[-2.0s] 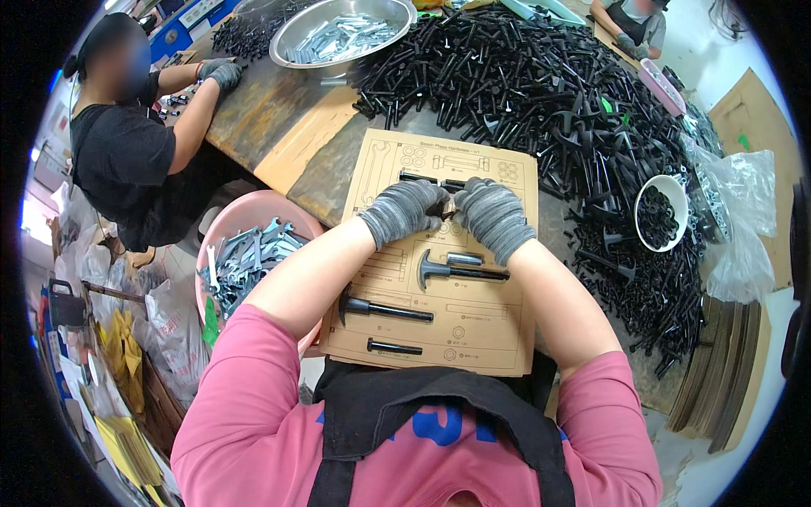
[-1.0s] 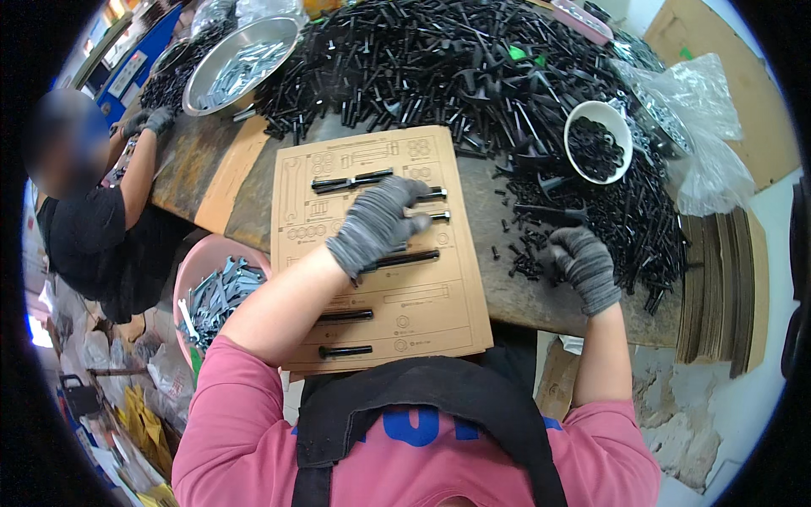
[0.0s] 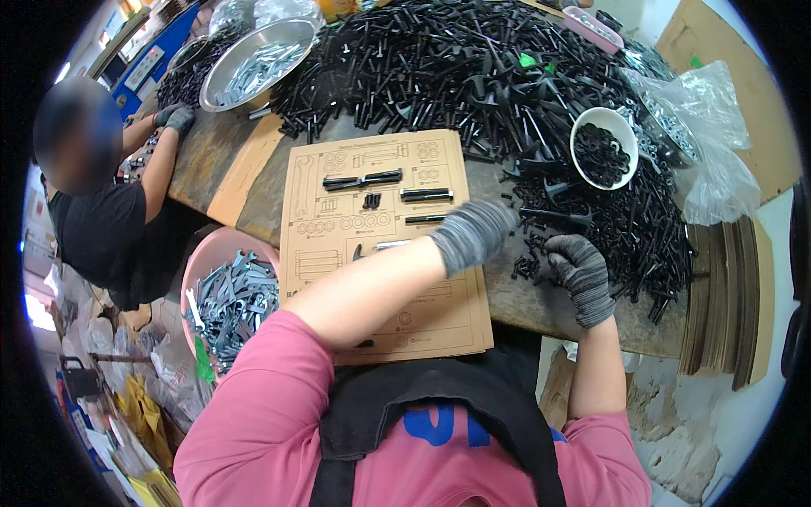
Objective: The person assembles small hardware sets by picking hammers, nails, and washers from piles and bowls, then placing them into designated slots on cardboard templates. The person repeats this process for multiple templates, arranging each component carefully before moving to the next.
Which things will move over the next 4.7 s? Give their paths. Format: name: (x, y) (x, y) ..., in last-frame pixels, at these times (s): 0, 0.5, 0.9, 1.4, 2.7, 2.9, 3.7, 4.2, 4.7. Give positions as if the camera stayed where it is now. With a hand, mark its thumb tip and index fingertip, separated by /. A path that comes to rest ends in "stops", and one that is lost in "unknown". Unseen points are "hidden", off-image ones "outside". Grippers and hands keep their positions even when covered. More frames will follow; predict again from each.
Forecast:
bunch of small black screws: (549, 259) (379, 196) (326, 209) (327, 211) (330, 205) stops
flat silver wrench: hidden hidden hidden hidden hidden hidden (219, 265) (266, 255) (304, 235)
flat silver wrench: hidden hidden hidden hidden hidden hidden hidden (279, 246) (332, 226)
left hand: (491, 235)/(494, 231) (326, 210)/(332, 201) (320, 202)/(319, 195) (313, 227)/(312, 202) (220, 264)/(214, 260) (210, 284)/(207, 282) (228, 270)/(227, 270) (279, 269)/(291, 259) (308, 235)/(322, 210)
right hand: (552, 260)/(550, 247) (388, 205)/(383, 200) (338, 203)/(335, 199) (343, 198)/(340, 194) (386, 192)/(379, 180) (402, 196)/(395, 188) (336, 223)/(329, 214) (277, 248)/(279, 236) (351, 216)/(345, 216)

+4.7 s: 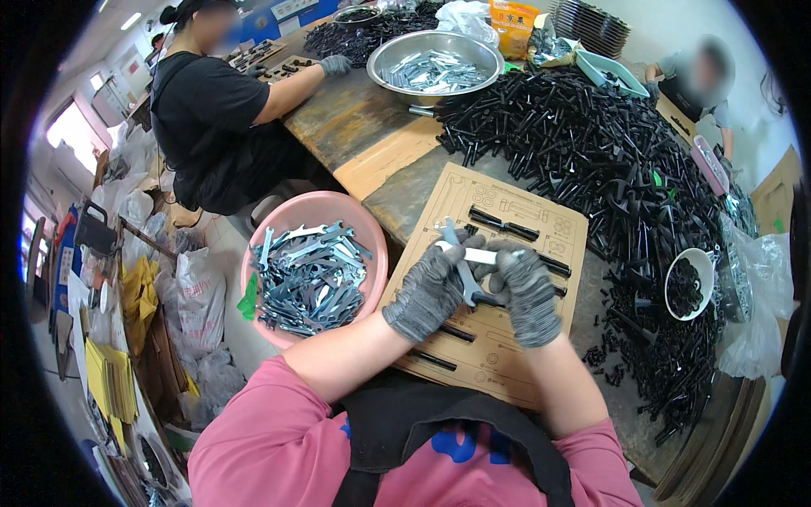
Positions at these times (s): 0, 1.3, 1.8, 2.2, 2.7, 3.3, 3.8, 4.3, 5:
flat silver wrench: (456, 251) (430, 178) (454, 194) (450, 192) (449, 195) stops
bunch of black washers: hidden (710, 272) (705, 263) (622, 219) (497, 192) (488, 181) (482, 188) (487, 192) (426, 157)
left hand: (459, 253)/(473, 236) (424, 191)/(419, 189) (451, 209)/(436, 198) (448, 211)/(434, 198) (490, 198)/(488, 191) (478, 190)/(482, 179) (470, 201)/(477, 195) (476, 198)/(476, 194) (494, 198)/(480, 189)
right hand: (500, 255)/(489, 251) (688, 280)/(685, 274) (698, 269)/(699, 260) (606, 221)/(602, 217) (500, 190)/(496, 190) (492, 200)/(490, 190) (494, 207)/(485, 202) (491, 201)/(494, 200) (693, 278)/(706, 260)

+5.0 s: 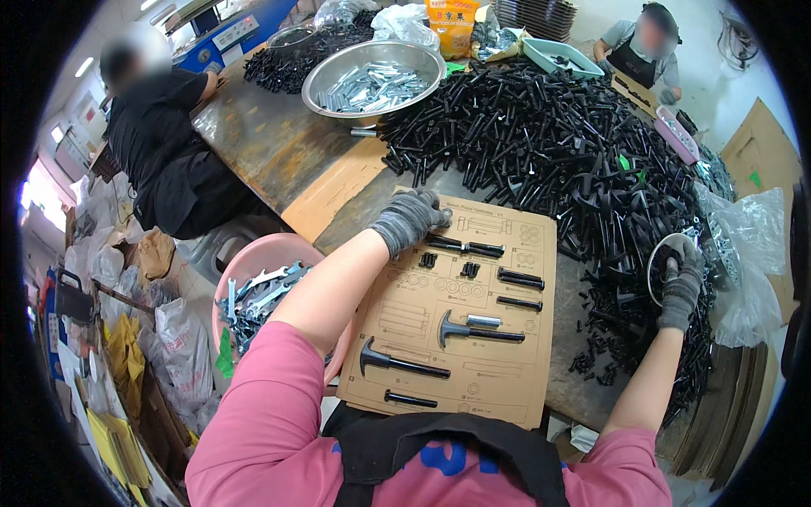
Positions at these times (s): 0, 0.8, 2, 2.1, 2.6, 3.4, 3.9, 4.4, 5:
printed cardboard template: (454, 304) (453, 307) (312, 221) (306, 219) (220, 119) stops
bunch of black washers: (367, 192) (281, 164) (281, 164) (281, 164) (281, 164) hidden hidden hidden hidden
left hand: (451, 217)/(434, 208) (346, 374)/(341, 363) (258, 285)/(267, 271) (250, 283)/(258, 271) (248, 266)/(228, 252) (391, 281)/(379, 247) (477, 293)/(477, 264) (479, 295)/(480, 269) (495, 292)/(492, 262)
right hand: (675, 261)/(687, 241) (546, 332)/(537, 312) (367, 277)/(359, 258) (372, 281)/(362, 261) (508, 286)/(506, 260) (569, 313)/(572, 301) (606, 303)/(609, 300) (593, 261)/(600, 251) (632, 241)/(631, 229)

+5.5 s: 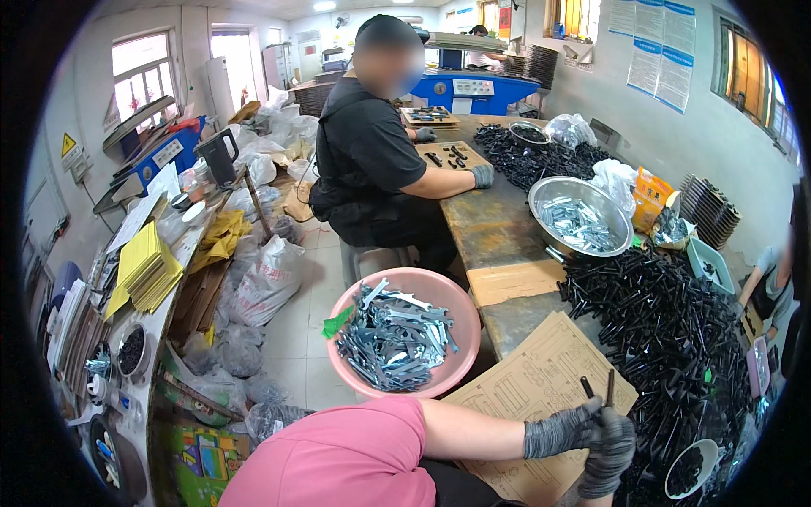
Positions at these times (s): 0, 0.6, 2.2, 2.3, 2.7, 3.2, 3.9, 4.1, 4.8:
black hammer-shaped T-bolt: (610, 395) (601, 389) (587, 442) (589, 418) (555, 438) (547, 441) stops
black hammer-shaped T-bolt: (589, 394) (587, 394) (447, 240) (460, 249) (536, 413) (532, 413) (512, 426) (490, 418) (492, 426)
left hand: (574, 400)/(593, 409) (586, 410)/(582, 412) (464, 246)/(464, 239) (476, 264)/(478, 258) (530, 423)/(544, 410) (523, 424)/(528, 416) (500, 429)/(515, 425) (489, 396)/(502, 377) (464, 380)/(472, 365)
right hand: (596, 427)/(607, 412) (597, 427)/(629, 400) (614, 441)/(620, 433) (614, 436)/(617, 429) (570, 453)/(576, 446) (565, 468)/(569, 461) (517, 438)/(526, 432) (504, 441)/(512, 442) (513, 459)/(525, 454)

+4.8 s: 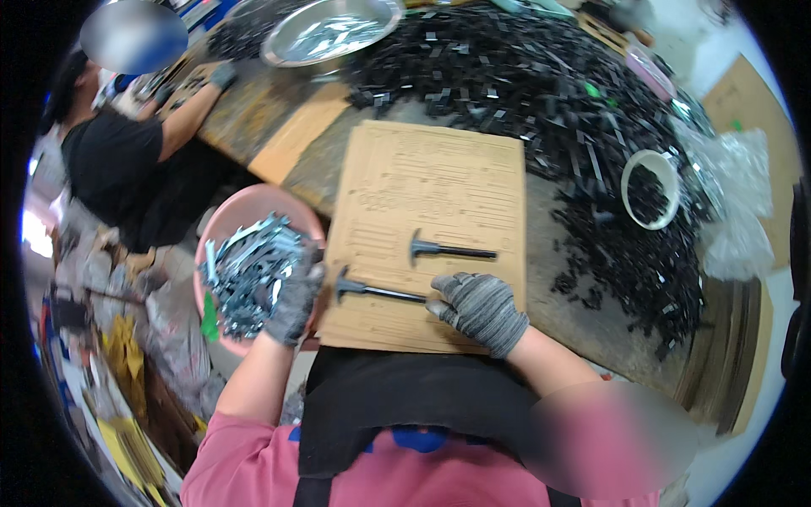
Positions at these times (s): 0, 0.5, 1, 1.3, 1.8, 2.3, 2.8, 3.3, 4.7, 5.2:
short silver metal sleeve: hidden hidden hidden hidden hidden (546, 204) (450, 239) (457, 239) stops
left hand: (322, 268)/(321, 245) (366, 217)/(363, 184) (400, 201)/(394, 171) (408, 200)/(402, 169) (413, 196)/(404, 166) (413, 198)/(404, 167) (416, 197)/(408, 167) (401, 198)/(397, 168) unknown
right hand: (437, 302)/(446, 285) (643, 276)/(649, 267) (677, 218)/(684, 198) (675, 216)/(677, 209) (673, 208)/(674, 206) (560, 209)/(557, 203) (456, 237)/(459, 232) (607, 277)/(613, 265) (669, 268)/(684, 266) (690, 256)/(695, 253)

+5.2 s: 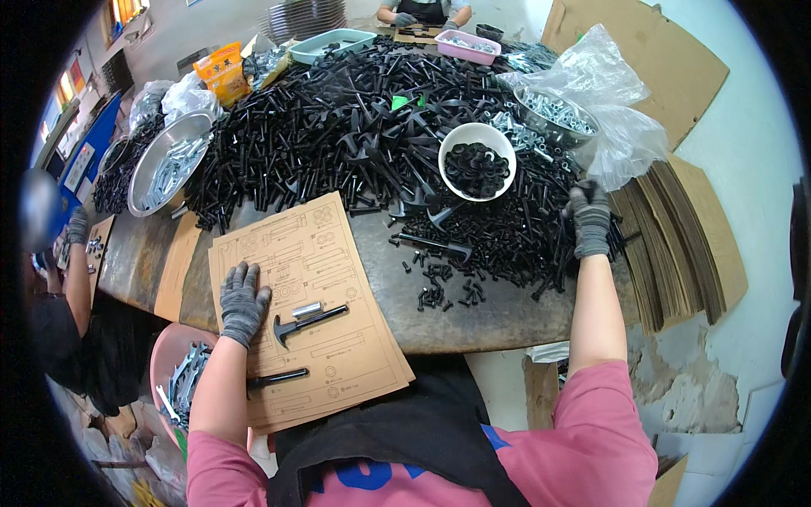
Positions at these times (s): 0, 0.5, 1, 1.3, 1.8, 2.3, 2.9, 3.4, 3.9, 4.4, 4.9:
black bolt: hidden hidden (328, 252) (305, 251) (318, 252) (330, 255) stops
black bolt: hidden hidden (340, 248) (335, 257) (330, 268) (331, 260) stops
black bolt: hidden hidden hidden hidden (357, 241) (353, 271) (340, 278) (340, 276) (340, 274) (340, 275) hidden
black bolt: hidden hidden hidden hidden hidden hidden (396, 249) (347, 282) (287, 406) (287, 402) (294, 402)
left hand: (264, 291)/(252, 268) (272, 288)/(258, 265) (331, 269)/(327, 230) (298, 255)/(300, 245) (324, 269)/(320, 248) (326, 266)/(327, 250) (330, 287)/(331, 276) (330, 285)/(332, 274) (321, 280)/(324, 268) (318, 283)/(322, 268) (371, 295)/(375, 273)
right hand: (568, 191)/(574, 185) (527, 209)/(541, 194) (339, 266)/(340, 245) (333, 253)/(329, 238) (344, 237)/(352, 232) (350, 266)/(350, 258) (393, 257)/(389, 247) (355, 297)/(351, 278) (296, 411)/(301, 397) (305, 403)/(308, 392) (471, 307)/(476, 286)

